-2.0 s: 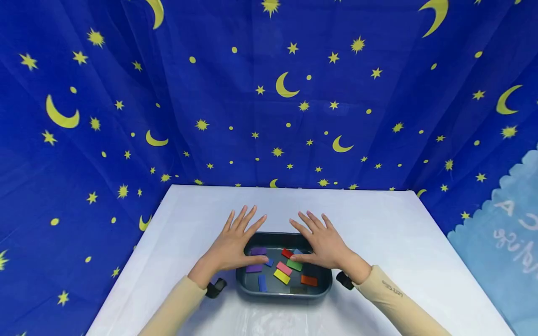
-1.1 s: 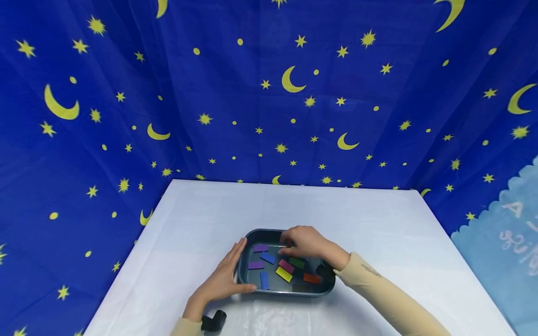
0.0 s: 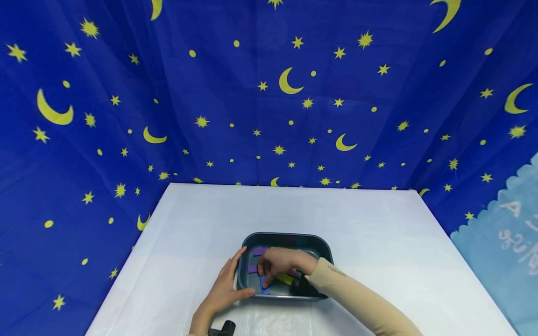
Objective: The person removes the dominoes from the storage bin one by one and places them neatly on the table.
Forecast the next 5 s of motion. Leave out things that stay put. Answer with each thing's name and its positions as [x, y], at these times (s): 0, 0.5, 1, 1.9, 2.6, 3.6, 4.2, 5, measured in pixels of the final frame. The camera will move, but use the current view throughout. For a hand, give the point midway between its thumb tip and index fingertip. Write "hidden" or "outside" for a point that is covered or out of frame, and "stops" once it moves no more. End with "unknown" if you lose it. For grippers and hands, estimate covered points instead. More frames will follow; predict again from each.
blue domino: [264, 285] [265, 286] [267, 286] [278, 254] [322, 230] [338, 248] stops
right hand: [260, 282] [262, 285] [266, 285] [281, 255] [325, 232] [341, 249] [345, 252] [346, 250]

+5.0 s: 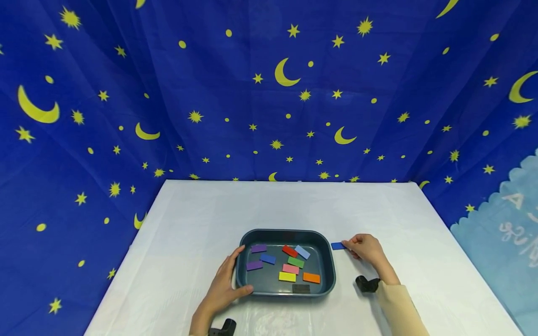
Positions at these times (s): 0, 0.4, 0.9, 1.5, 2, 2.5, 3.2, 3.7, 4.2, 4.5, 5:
purple domino: [255, 265] [255, 265] [255, 265] [255, 265] [252, 266] [252, 266] [254, 259] [271, 241] [305, 218] [326, 219] [350, 229]
right hand: [345, 246] [339, 235] [288, 239] [257, 262] [255, 263] [257, 268] [258, 259] [273, 241] [307, 218] [329, 218] [353, 227]

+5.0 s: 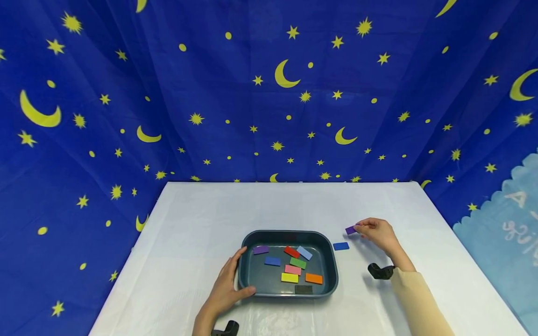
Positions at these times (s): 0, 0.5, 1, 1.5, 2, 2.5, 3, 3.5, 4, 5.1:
purple domino: [351, 230] [356, 242] stops
right hand: [354, 227] [360, 240] [362, 243] [362, 242] [362, 241] [342, 222] [284, 231] [264, 252] stops

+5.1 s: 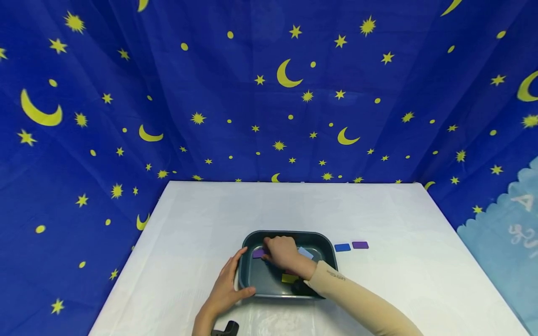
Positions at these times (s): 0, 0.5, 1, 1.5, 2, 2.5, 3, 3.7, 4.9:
purple domino: [259, 253] [259, 255] [264, 250] [293, 233] [341, 222] [372, 233] [379, 240] [380, 242] hidden
right hand: [263, 254] [263, 258] [267, 253] [295, 232] [344, 219] [375, 228] [382, 237] [383, 242] [359, 223]

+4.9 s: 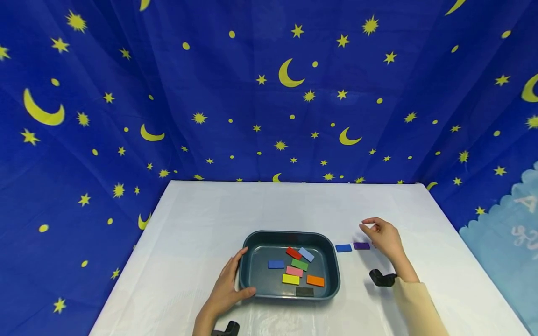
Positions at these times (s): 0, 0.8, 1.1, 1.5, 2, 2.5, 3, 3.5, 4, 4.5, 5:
blue domino: [276, 264] [276, 264] [276, 264] [274, 265] [270, 267] [270, 267] [268, 267] [272, 257] [292, 239] [333, 218] [376, 218]
right hand: [360, 224] [281, 252] [278, 258] [276, 262] [272, 266] [276, 269] [274, 271] [277, 261] [295, 238] [336, 216] [380, 215]

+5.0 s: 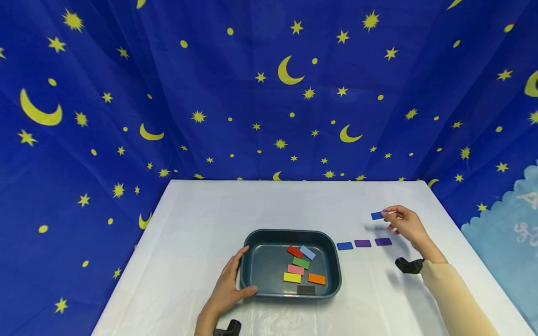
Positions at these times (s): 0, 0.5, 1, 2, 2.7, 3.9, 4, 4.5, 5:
blue domino: [377, 216] [395, 229] [401, 238] stops
red domino: [295, 252] [295, 252] [295, 252] [295, 252] [295, 252] [295, 252] [295, 252] [289, 255] [284, 258]
right hand: [382, 212] [400, 226] [406, 235] [407, 239] [407, 238] [300, 250] [297, 253] [294, 258] [288, 259]

